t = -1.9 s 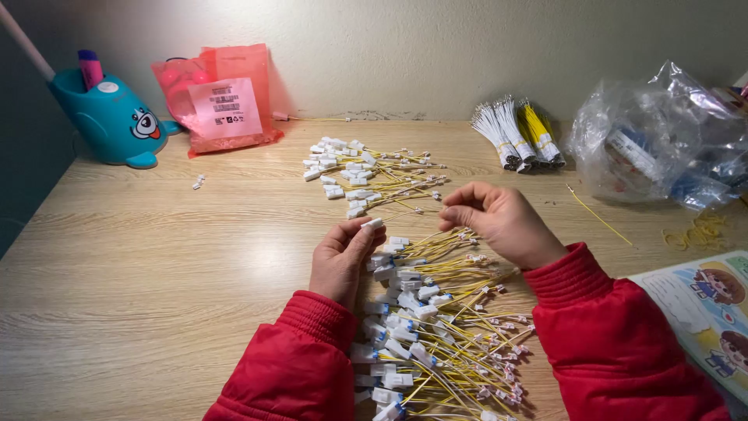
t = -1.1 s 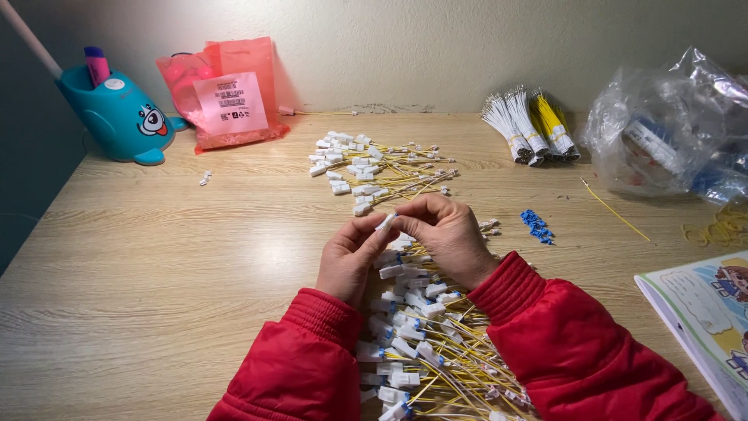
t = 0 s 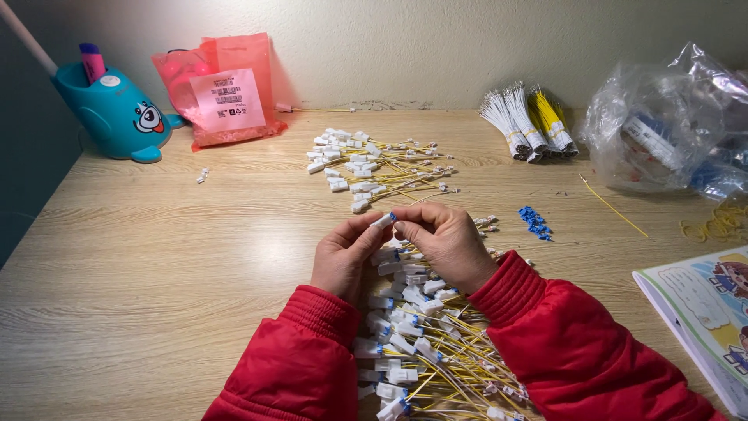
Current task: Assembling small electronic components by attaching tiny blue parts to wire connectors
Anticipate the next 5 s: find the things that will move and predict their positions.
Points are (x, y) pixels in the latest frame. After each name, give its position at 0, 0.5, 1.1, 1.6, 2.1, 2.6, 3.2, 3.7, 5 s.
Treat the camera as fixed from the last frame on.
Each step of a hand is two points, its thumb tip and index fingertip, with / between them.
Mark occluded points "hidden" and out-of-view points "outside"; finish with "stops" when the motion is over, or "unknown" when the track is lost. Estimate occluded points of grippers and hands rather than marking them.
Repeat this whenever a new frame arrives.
white connector with yellow wire: (383, 221) (384, 221) (386, 222) (387, 221) (387, 223) (381, 223) (377, 222) (405, 239) (403, 234)
white connector with yellow wire: (360, 206) (360, 206) (360, 206) (360, 206) (360, 206) (360, 206) (360, 206) (359, 206) (377, 216)
left hand: (383, 226)/(381, 212) (379, 226)/(380, 213) (380, 226)/(383, 214) (378, 228)/(381, 215) (380, 228)/(383, 215) (376, 226)/(377, 212) (372, 228)/(372, 214) (402, 244)/(407, 234) (374, 219)/(376, 206)
right hand: (394, 223)/(391, 212) (390, 226)/(391, 210) (392, 227)/(394, 214) (391, 225)/(395, 212) (393, 227)/(396, 214) (389, 230)/(388, 218) (386, 234)/(381, 222) (416, 186)/(412, 182) (405, 219)/(412, 213)

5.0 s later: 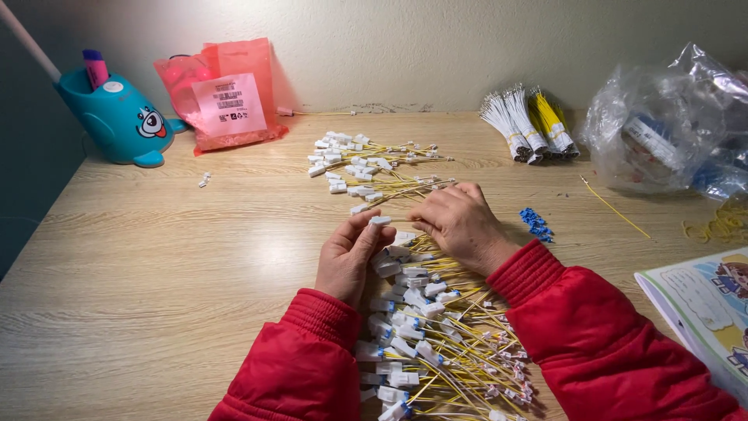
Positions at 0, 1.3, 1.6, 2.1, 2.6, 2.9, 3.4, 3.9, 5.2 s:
white connector with yellow wire: (380, 221) (385, 229) (385, 229) (386, 229) (390, 230) (393, 231) (395, 229) (389, 228) (389, 229)
tiny blue clip: hidden hidden hidden hidden (495, 189) (460, 206) (404, 217) (398, 223) hidden
left hand: (377, 224)/(378, 210) (383, 233)/(381, 219) (382, 233)/(382, 219) (384, 234)/(382, 219) (385, 236)/(384, 221) (386, 236)/(386, 222) (390, 235)/(388, 222) (383, 232)/(384, 219) (391, 234)/(385, 219)
right hand: (408, 224)/(415, 218) (525, 198)/(519, 205) (522, 196)/(517, 200) (524, 196)/(521, 200) (496, 180)/(490, 181) (463, 207)/(453, 200) (409, 216)/(400, 208) (399, 225)/(394, 216) (398, 229)/(393, 219)

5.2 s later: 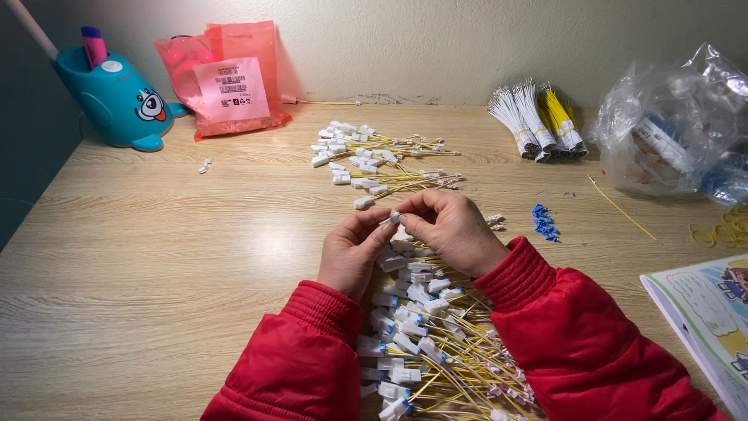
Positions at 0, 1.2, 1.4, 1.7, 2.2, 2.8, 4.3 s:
white connector with yellow wire: (392, 219) (392, 219) (393, 219) (395, 220) (400, 226) (399, 229) (412, 230)
white connector with yellow wire: (363, 202) (363, 202) (363, 202) (363, 202) (363, 202) (363, 202) (429, 103)
right hand: (402, 218)/(396, 208) (406, 222)/(392, 213) (405, 222)/(391, 215) (405, 223)/(392, 221) (432, 193)/(421, 191) (403, 227)/(402, 225) (444, 106)/(443, 114)

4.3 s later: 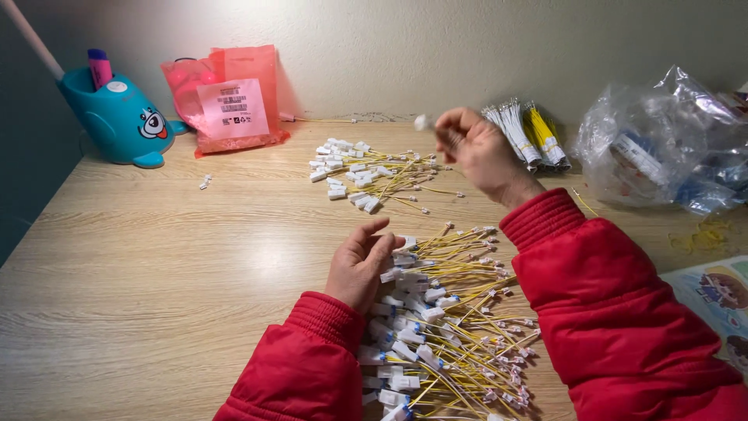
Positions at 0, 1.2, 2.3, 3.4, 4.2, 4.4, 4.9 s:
white connector with yellow wire: (422, 122) (385, 232) (385, 232) (381, 230) stops
left hand: (390, 239)/(390, 222) (382, 233)/(383, 225) (384, 233)/(384, 225) (378, 231)/(376, 224) (373, 230)/(374, 225) stops
right hand: (436, 125)/(435, 132) (547, 214)/(533, 216) (522, 201)/(519, 197) (406, 222)/(402, 210) (394, 236)/(395, 223) (391, 235)/(392, 222) (388, 234)/(392, 223)

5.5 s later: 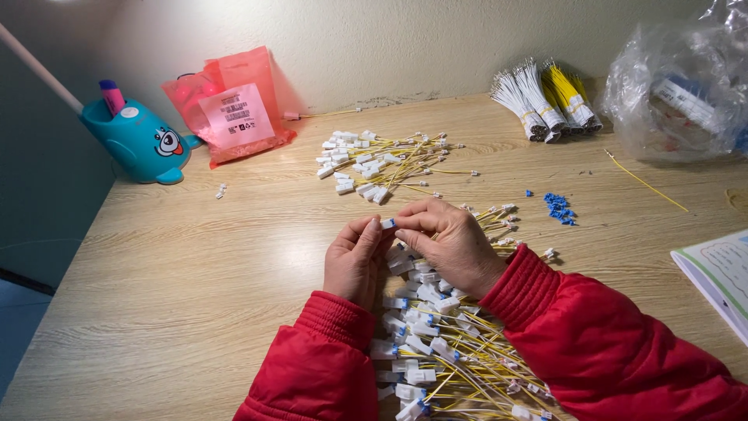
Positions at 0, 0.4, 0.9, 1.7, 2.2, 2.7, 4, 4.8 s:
white connector with yellow wire: (387, 223) (386, 223) (415, 229) (419, 229) (419, 229) (419, 229) hidden hidden
white connector with yellow wire: (381, 195) (381, 195) (379, 193) (387, 212) (391, 223) stops
left hand: (378, 222)/(379, 218) (379, 222)/(379, 219) (407, 234)/(403, 226) (386, 223)/(376, 207) (387, 226)/(385, 215) (388, 225)/(387, 214) (389, 226)/(390, 215) (382, 224)/(384, 214)
right hand: (399, 232)/(392, 225) (395, 235)/(387, 227) (409, 178)/(401, 177) (402, 195)/(408, 205) (545, 178)/(541, 174) (524, 189)/(522, 189) (394, 219)/(394, 209) (395, 226)/(392, 212)

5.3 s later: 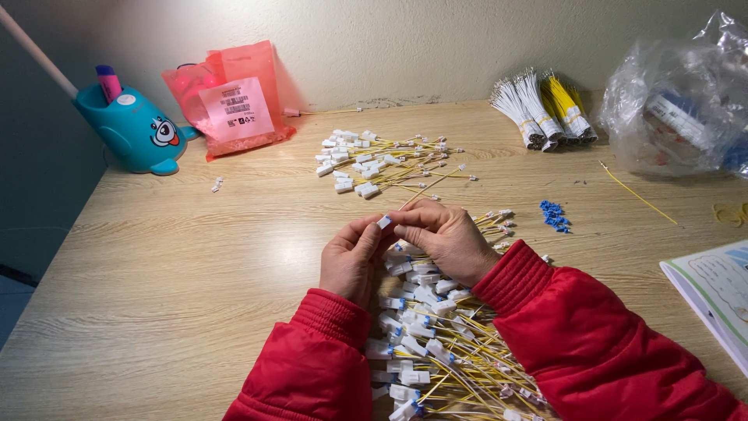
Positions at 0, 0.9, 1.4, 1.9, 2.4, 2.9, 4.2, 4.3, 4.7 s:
white connector with yellow wire: (383, 222) (386, 219) (387, 220) (387, 223) (386, 221) (388, 222) (415, 230) stops
white connector with yellow wire: (369, 192) (369, 192) (369, 192) (369, 192) (369, 192) (369, 192) (380, 216) (386, 221) (377, 219)
left hand: (378, 224)/(380, 216) (382, 224)/(380, 214) (385, 227)/(378, 213) (384, 228)/(378, 215) (381, 226)/(381, 214) (382, 223)/(383, 212) (380, 219)/(365, 198) (382, 226)/(377, 213) (369, 220)/(376, 215)
right hand: (393, 229)/(387, 216) (400, 221)/(391, 212) (397, 221)/(390, 213) (393, 225)/(390, 217) (399, 227)/(387, 217) (399, 225)/(385, 216) (385, 209)/(397, 205) (386, 216)/(396, 213) (551, 190)/(549, 192)

